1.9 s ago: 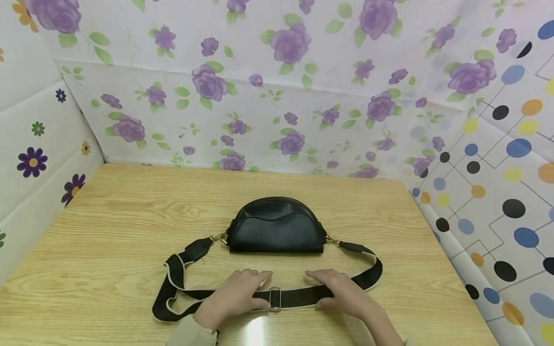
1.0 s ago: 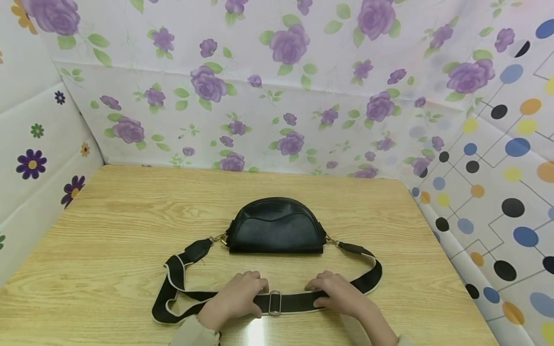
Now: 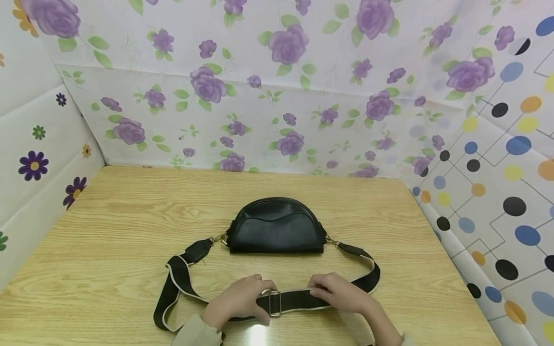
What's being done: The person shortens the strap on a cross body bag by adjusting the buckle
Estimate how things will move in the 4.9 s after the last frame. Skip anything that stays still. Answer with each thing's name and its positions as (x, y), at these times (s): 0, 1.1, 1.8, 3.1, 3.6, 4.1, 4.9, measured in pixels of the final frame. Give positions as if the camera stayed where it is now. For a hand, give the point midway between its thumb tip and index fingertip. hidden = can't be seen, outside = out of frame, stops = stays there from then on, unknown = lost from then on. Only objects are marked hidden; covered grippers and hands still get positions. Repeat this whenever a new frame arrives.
left hand: (271, 305) (271, 297) (273, 291) (284, 286) (284, 278) stops
right hand: (305, 291) (307, 283) (301, 286) (295, 275) (296, 271) (294, 271) (291, 274)

